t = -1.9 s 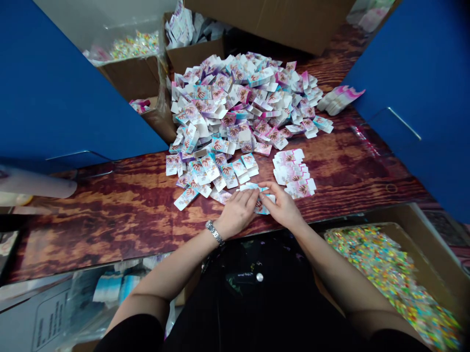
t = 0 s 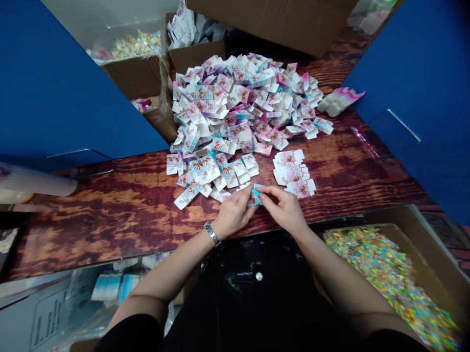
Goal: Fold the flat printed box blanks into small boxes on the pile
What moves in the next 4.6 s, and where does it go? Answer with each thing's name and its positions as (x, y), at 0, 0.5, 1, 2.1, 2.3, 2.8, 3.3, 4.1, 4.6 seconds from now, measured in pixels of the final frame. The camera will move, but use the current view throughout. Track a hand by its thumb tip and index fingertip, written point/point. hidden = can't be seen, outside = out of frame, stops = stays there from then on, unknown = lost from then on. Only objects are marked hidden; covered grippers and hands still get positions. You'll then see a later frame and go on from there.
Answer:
blue printed box blank: (255, 197) (254, 196) (254, 196) (253, 197) (253, 196) (243, 179) (234, 162) stops
blue printed box blank: hidden hidden hidden (263, 191) (263, 191) (252, 194) stops
left hand: (255, 207)/(255, 183) (256, 207)/(254, 185) (254, 206)/(254, 183) (253, 204)/(251, 180) (252, 206)/(251, 183) (238, 168)/(224, 137) (253, 209)/(257, 191) (255, 204)/(251, 183) (254, 206)/(253, 189)
right hand: (261, 196)/(255, 189) (261, 196)/(255, 190) (262, 196)/(253, 191) (259, 207)/(257, 188) (258, 205)/(255, 186) (257, 198)/(258, 184) (259, 198)/(258, 196) (264, 203)/(262, 192) (261, 205)/(256, 192)

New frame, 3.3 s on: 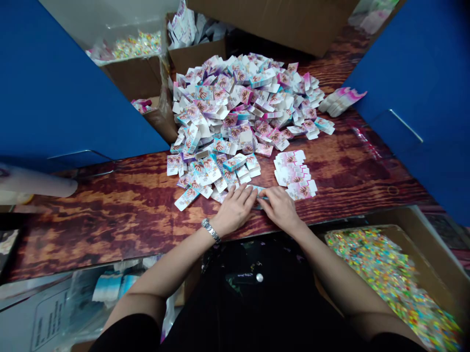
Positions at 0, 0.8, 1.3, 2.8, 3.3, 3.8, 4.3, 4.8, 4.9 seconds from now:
blue printed box blank: (258, 197) (256, 195) (255, 198) (258, 198) (258, 201) (253, 195) (253, 197) (235, 152) (215, 127)
left hand: (253, 210)/(257, 192) (256, 206)/(251, 184) (255, 208)/(253, 190) (259, 207)/(258, 186) (258, 206)/(256, 179) (255, 203)/(253, 175) (254, 204)/(254, 176) (245, 169)/(234, 134) (241, 155)/(215, 108)
right hand: (259, 199)/(259, 197) (265, 205)/(263, 194) (262, 207)/(256, 194) (262, 197)/(258, 193) (264, 205)/(255, 191) (261, 201)/(261, 180) (259, 206)/(260, 184) (268, 192)/(272, 170) (268, 191)/(270, 172)

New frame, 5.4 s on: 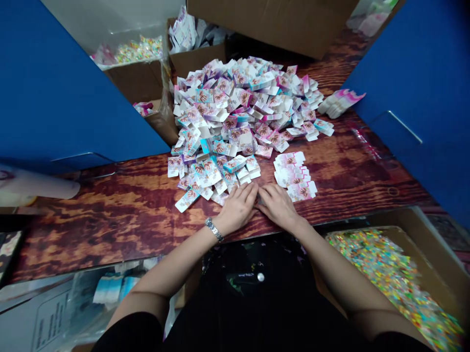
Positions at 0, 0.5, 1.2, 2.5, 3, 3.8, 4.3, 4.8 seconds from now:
blue printed box blank: (258, 198) (260, 199) (259, 195) hidden (220, 151) stops
left hand: (256, 208)/(258, 186) (255, 207)/(258, 192) (258, 206)/(258, 192) (250, 197)/(249, 172) (258, 207)/(265, 187) (262, 205)/(258, 185) (264, 208)/(258, 189) (257, 205)/(256, 180)
right hand: (259, 202)/(256, 189) (263, 195)/(261, 188) (267, 200)/(263, 189) (264, 202)/(260, 185) (266, 198)/(269, 195) (267, 204)/(262, 197) (263, 195)/(261, 191) (264, 207)/(255, 192)

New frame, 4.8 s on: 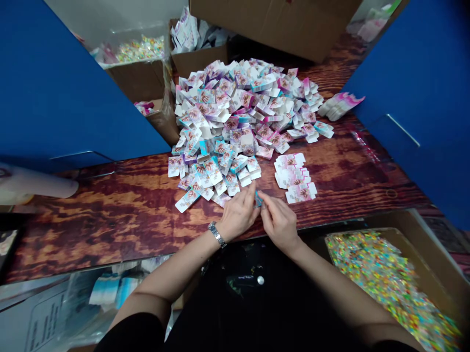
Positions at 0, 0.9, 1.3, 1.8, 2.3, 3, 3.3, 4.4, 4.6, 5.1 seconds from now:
blue printed box blank: (258, 198) (225, 91) hidden hidden hidden hidden hidden hidden hidden hidden
small bunch of folded boxes: hidden hidden hidden hidden (205, 178) (215, 184) (215, 173) hidden hidden hidden
folded pink printed box: hidden (220, 202) (220, 202) (220, 202) (220, 202) (220, 202) (220, 202) (246, 194) hidden hidden
pink printed box blank: (301, 193) (301, 193) (301, 193) (301, 193) (301, 193) (301, 193) (301, 193) (301, 193) (301, 193) (289, 206)
pink printed box blank: (292, 178) (292, 178) (292, 178) (292, 178) (292, 178) (292, 178) (292, 178) (288, 176) (285, 178) (277, 187)
pink printed box blank: (289, 161) (289, 161) (289, 161) (289, 161) (289, 161) (289, 161) (289, 161) hidden hidden (276, 172)
left hand: (258, 206)/(257, 180) (238, 118)/(223, 61) (185, 170)/(168, 155) (214, 175)/(207, 163) (188, 74)/(171, 42) (216, 187)/(209, 173) (216, 179)/(210, 166) (243, 228)/(257, 214) (256, 213)/(269, 198) (266, 174)/(269, 163)
right hand: (265, 207)/(256, 193) (258, 214)/(254, 198) (242, 209)/(239, 189) (214, 184)/(223, 160) (248, 80)/(276, 23) (224, 188)/(231, 167) (217, 184)/(223, 164) (288, 164)/(292, 150) (284, 165)/(287, 154) (277, 175)/(280, 164)

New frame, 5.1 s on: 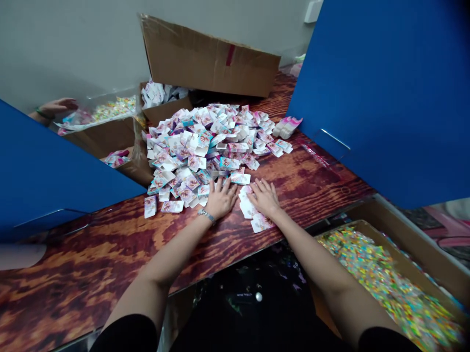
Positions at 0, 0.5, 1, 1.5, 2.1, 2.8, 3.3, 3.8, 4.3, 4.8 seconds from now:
pink printed box blank: (262, 222) (256, 231) (260, 229) (257, 226) (248, 222) (246, 225) (243, 224) (238, 219) hidden hidden
pink printed box blank: (250, 206) (247, 214) (244, 212) (244, 212) hidden hidden hidden hidden (250, 214) (254, 222)
left hand: (237, 196)/(239, 186) (239, 224)/(242, 214) (259, 241)/(259, 220) (251, 235)/(251, 218) (248, 234)/(245, 216) (246, 234)/(244, 216) (245, 233)/(239, 208) (236, 225)/(234, 202) (245, 226)/(242, 204) (251, 232)/(249, 216)
right hand: (248, 194)/(250, 184) (256, 216)/(254, 206) (260, 226)/(261, 224) (258, 225)/(256, 216) (254, 231)/(247, 224) (250, 222)/(247, 218) (251, 232)/(242, 217) (249, 226)/(243, 211) (256, 223)/(259, 214) (255, 217)/(255, 213)

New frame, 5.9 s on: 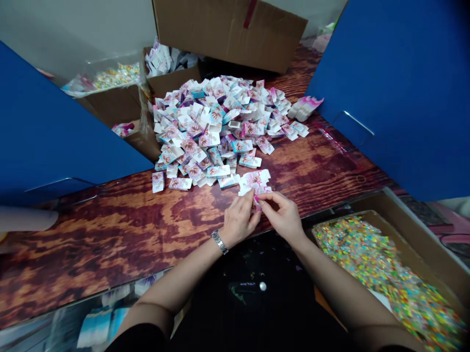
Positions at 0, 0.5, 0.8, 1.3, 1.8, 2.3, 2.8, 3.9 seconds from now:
pink printed box blank: (256, 200) (257, 200) (257, 201) (256, 203) (253, 202) (226, 194) (199, 186) (199, 186)
pink printed box blank: (263, 191) (263, 191) (263, 191) (263, 191) (263, 191) (255, 196) (261, 200) (254, 201)
left hand: (258, 211)/(256, 189) (257, 210)/(256, 188) (257, 211)/(254, 187) (256, 209)/(252, 187) (254, 211)/(251, 189) (228, 171)/(215, 141) (258, 208)/(258, 192) (254, 208)/(252, 185)
right hand: (261, 202)/(257, 199) (263, 209)/(260, 192) (261, 213)/(258, 196) (260, 213)/(259, 197) (256, 212)/(255, 192) (265, 201)/(269, 191) (267, 196)/(267, 192) (262, 205)/(253, 195)

